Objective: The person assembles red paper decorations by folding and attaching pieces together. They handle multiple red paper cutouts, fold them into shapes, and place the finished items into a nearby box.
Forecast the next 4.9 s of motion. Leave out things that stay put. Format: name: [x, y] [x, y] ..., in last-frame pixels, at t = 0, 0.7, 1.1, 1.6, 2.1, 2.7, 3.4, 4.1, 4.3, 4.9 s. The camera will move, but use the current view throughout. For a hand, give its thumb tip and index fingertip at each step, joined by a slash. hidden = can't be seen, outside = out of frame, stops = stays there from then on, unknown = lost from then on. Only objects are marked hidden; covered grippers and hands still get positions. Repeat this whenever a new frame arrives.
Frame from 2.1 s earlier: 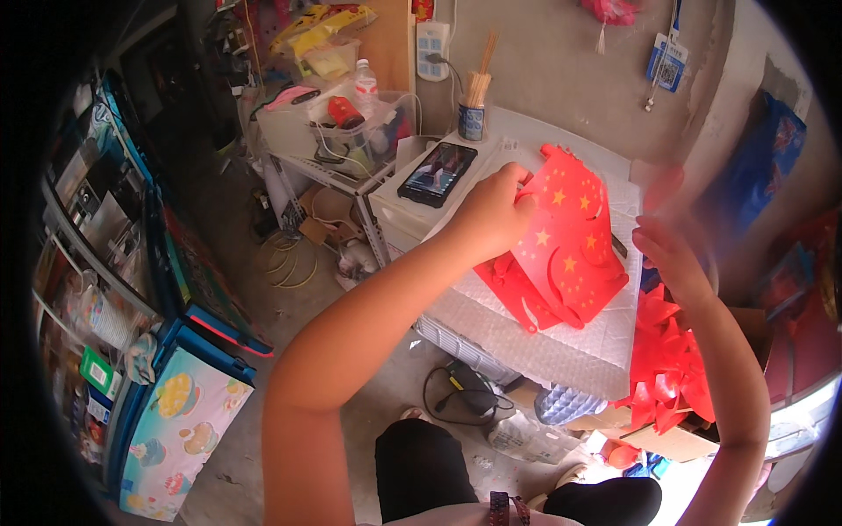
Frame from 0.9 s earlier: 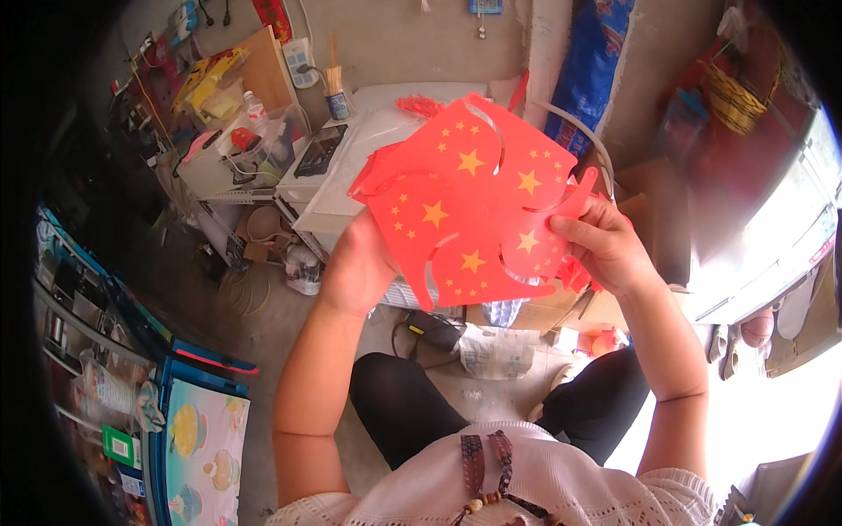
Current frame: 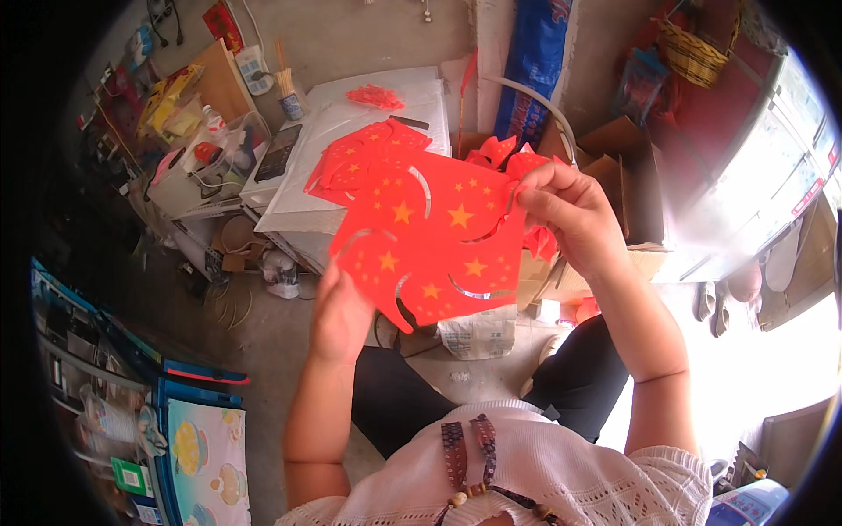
red pinwheel cutout with yellow stars: [429, 242] [462, 326] [475, 323] [460, 312] [464, 353] [479, 328] [434, 352] [458, 377] [446, 386] [431, 374]
left hand: [342, 274]/[342, 233] [472, 302]/[462, 296] [476, 305]/[468, 301] [476, 311]/[467, 306] [473, 321]/[473, 316] [475, 323]/[476, 316] [413, 308]/[424, 312] [451, 336]/[469, 324] [464, 341]/[477, 334] [440, 333]/[446, 327]
right hand: [525, 198]/[518, 195] [494, 297]/[490, 295] [496, 308]/[494, 297] [503, 315]/[488, 303] [491, 327]/[486, 315] [507, 338]/[501, 324] [510, 328]/[505, 274] [488, 350]/[483, 334] [488, 353]/[488, 336] [547, 322]/[551, 303]

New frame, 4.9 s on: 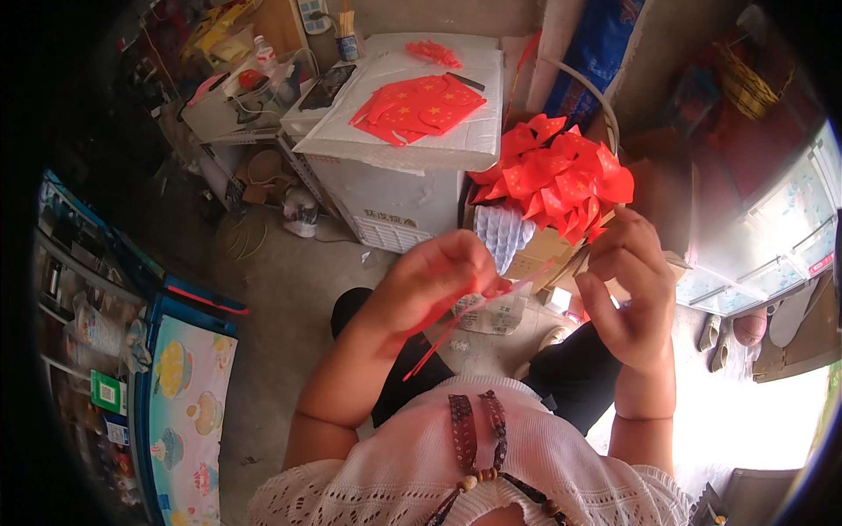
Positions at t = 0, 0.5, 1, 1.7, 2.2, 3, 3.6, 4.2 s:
red pinwheel cutout with yellow stars: [450, 313] [445, 287] [498, 279] [505, 291] [514, 300] [491, 321] [500, 302] [498, 305]
left hand: [469, 270]/[475, 268] [396, 216]/[423, 211] [492, 285]/[509, 250] [500, 270]/[501, 264] [504, 280]/[501, 274] [501, 283]/[501, 280] [501, 288]/[501, 278] [494, 270]/[496, 263]
right hand: [575, 285]/[584, 263] [534, 264]/[528, 256] [512, 280]/[513, 267] [527, 272]/[525, 268] [524, 278]/[516, 278] [533, 298]/[522, 277] [540, 292]/[532, 279] [544, 268]/[545, 270]

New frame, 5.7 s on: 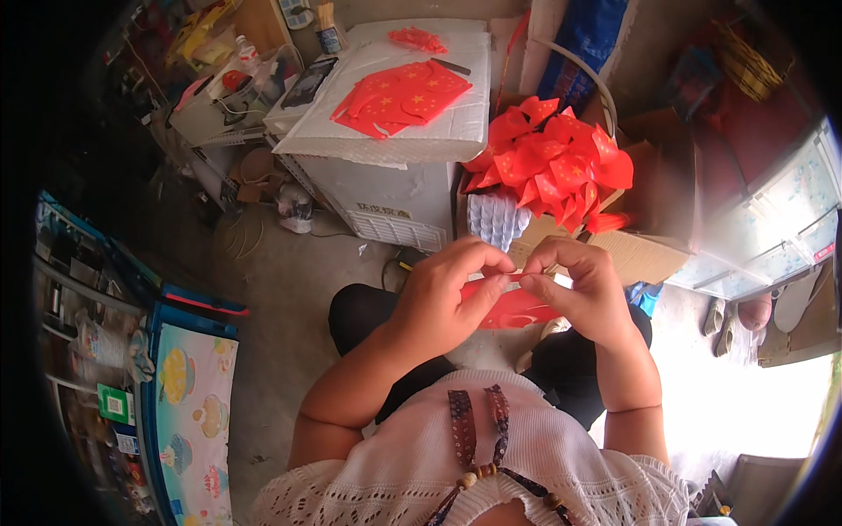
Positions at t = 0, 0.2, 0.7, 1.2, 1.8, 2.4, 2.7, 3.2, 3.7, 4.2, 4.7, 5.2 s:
red pinwheel cutout with yellow stars: [507, 302] [507, 304] [518, 314] [505, 294] [522, 290] [493, 267] [487, 269] [507, 304] [507, 322] [515, 326] [505, 268] [473, 31]
left hand: [504, 278]/[501, 271] [506, 284]/[501, 275] [508, 285]/[505, 279] [500, 279]/[502, 270] [494, 280]/[506, 268] [448, 238]/[449, 229] [424, 233]/[427, 221] [498, 278]/[495, 266] [506, 299]/[501, 290] [504, 305]/[503, 290] [308, 93]/[274, 88] [314, 89]/[279, 82]
right hand: [527, 286]/[531, 278] [525, 288]/[527, 282] [525, 293]/[522, 287] [524, 285]/[531, 266] [528, 281]/[534, 273] [561, 291]/[588, 239] [564, 249]/[564, 238] [527, 283]/[529, 281] [526, 305]/[526, 299] [519, 304]/[521, 300] [553, 258]/[560, 255] outside

